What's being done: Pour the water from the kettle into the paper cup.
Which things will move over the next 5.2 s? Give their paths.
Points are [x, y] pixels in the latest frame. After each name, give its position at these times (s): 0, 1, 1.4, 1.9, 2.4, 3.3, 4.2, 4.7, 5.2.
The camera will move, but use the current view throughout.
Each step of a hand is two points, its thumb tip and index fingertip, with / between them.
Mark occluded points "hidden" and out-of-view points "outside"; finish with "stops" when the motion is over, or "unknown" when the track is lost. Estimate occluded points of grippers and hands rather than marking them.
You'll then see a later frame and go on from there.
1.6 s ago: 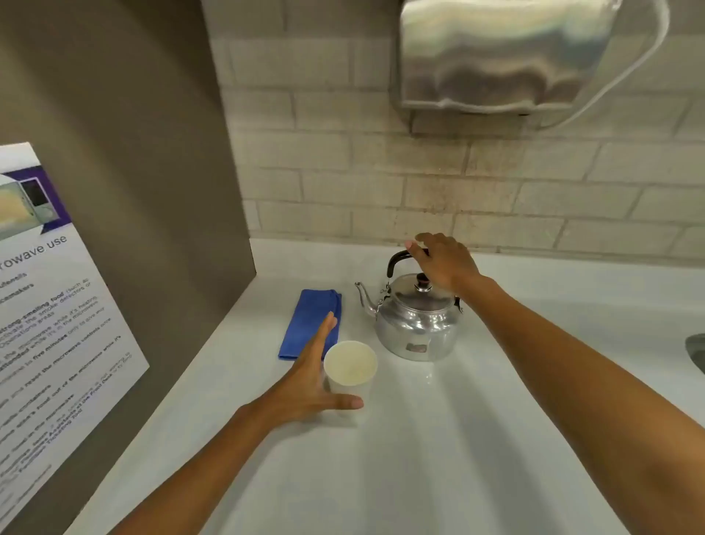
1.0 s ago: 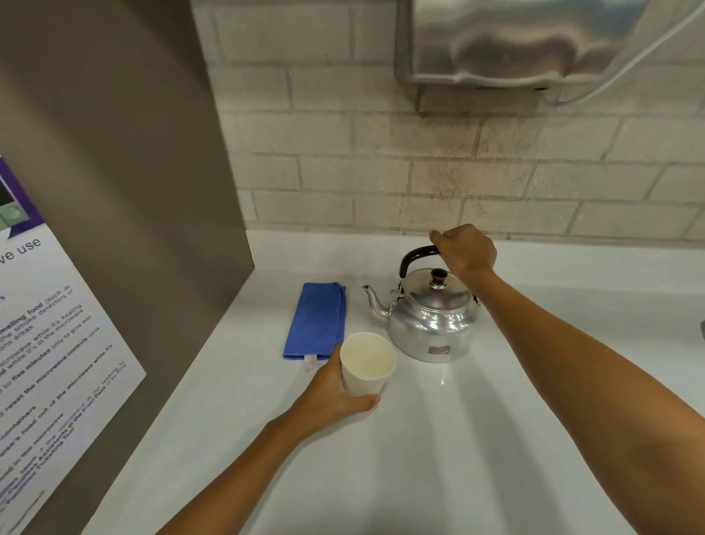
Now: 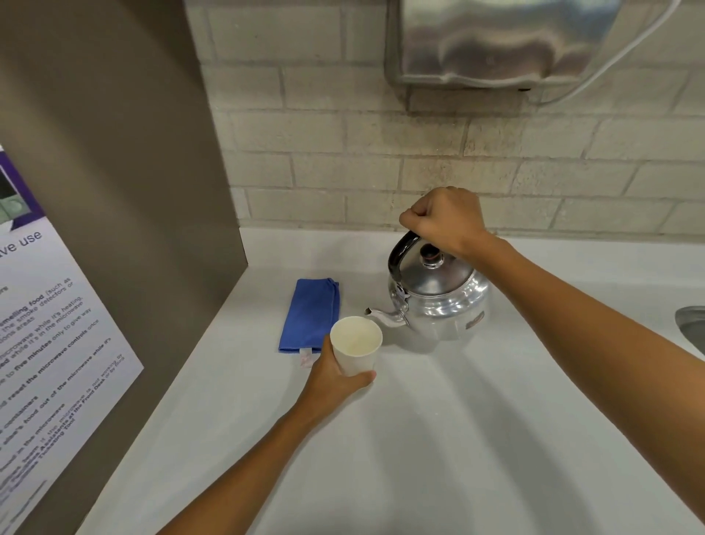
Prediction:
silver kettle with black handle: [439, 293] [442, 286] [438, 281] [439, 278] [438, 276] [439, 272] [437, 274] [439, 292] [422, 295]
left hand: [375, 373]/[345, 331] [382, 369]/[349, 328] [381, 369]/[349, 329] [380, 369]/[348, 328] [379, 369]/[347, 327] [379, 369]/[348, 327] [380, 369]/[348, 327] [378, 370]/[348, 328] [381, 384]/[357, 344]
right hand: [409, 213]/[438, 228] [403, 220]/[426, 230] [398, 222]/[420, 228] [397, 219]/[418, 227] [394, 217]/[416, 224] [392, 213]/[415, 223] [391, 215]/[414, 225] [406, 217]/[433, 227] [416, 210]/[427, 233]

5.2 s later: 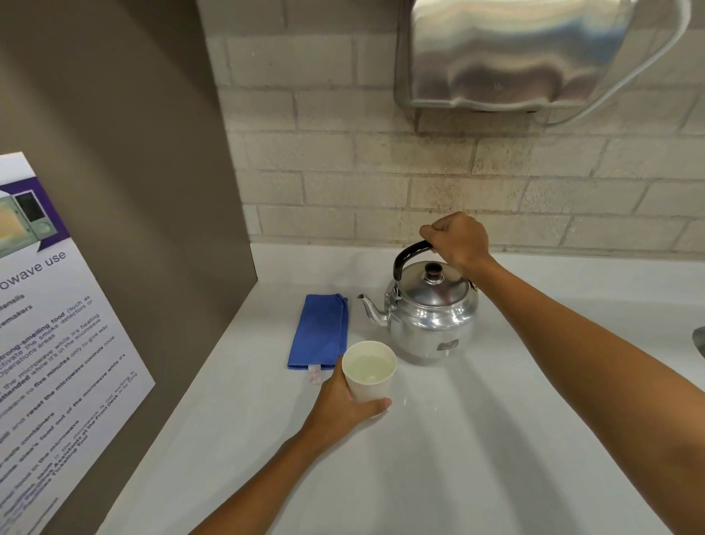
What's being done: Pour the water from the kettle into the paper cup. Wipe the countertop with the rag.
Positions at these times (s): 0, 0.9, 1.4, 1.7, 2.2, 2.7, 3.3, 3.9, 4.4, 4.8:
blue rag: [319, 331] [319, 331] [319, 331] [319, 331] [325, 330] [325, 344] [326, 371] [309, 382] [307, 415] [285, 463]
left hand: [390, 404]/[367, 362] [391, 405]/[367, 362] [391, 413]/[368, 361] [326, 394]/[328, 348] [329, 326]/[330, 304] [331, 353]/[333, 327] [328, 382]/[337, 354] [302, 389]/[324, 367] [315, 424]/[314, 385] [305, 475]/[293, 453]
right hand: [425, 228]/[436, 251] [424, 240]/[427, 262] [423, 237]/[427, 257] [409, 298]/[398, 284] [395, 395]/[390, 372] stops

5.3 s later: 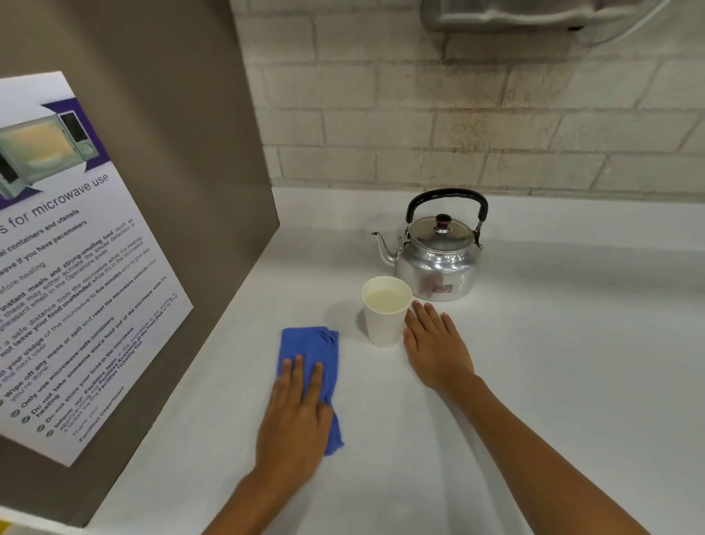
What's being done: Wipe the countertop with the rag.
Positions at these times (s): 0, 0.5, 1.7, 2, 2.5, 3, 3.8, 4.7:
blue rag: [308, 386] [341, 418] [466, 374] [467, 384] [440, 338] [476, 340] [457, 389] [321, 398]
left hand: [327, 397]/[318, 383] [350, 417]/[353, 404] [348, 347]/[340, 317] [346, 348]/[338, 317] [347, 347]/[339, 315] [348, 348]/[340, 316] [348, 347]/[339, 316] [301, 324]/[301, 299]
right hand: [408, 328]/[409, 303] [409, 329]/[409, 303] [447, 358]/[464, 332] [460, 374]/[452, 339] [426, 328]/[412, 306] [470, 334]/[451, 312] [448, 380]/[437, 345] [299, 388]/[301, 369]

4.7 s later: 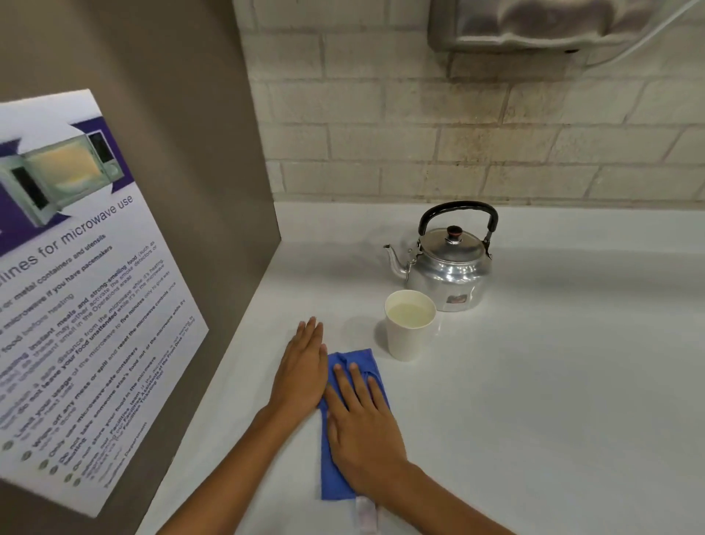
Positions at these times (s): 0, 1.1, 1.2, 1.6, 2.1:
blue rag: [354, 419] [337, 346] [322, 329] [343, 285] [351, 275]
left hand: [321, 342]/[318, 316] [346, 341]/[346, 312] [331, 323]/[328, 297] [356, 280]/[348, 260] [365, 273]/[358, 253]
right hand: [329, 411]/[326, 389] [447, 355]/[441, 325] [449, 356]/[440, 324] [439, 351]/[443, 319] [438, 351]/[441, 319]

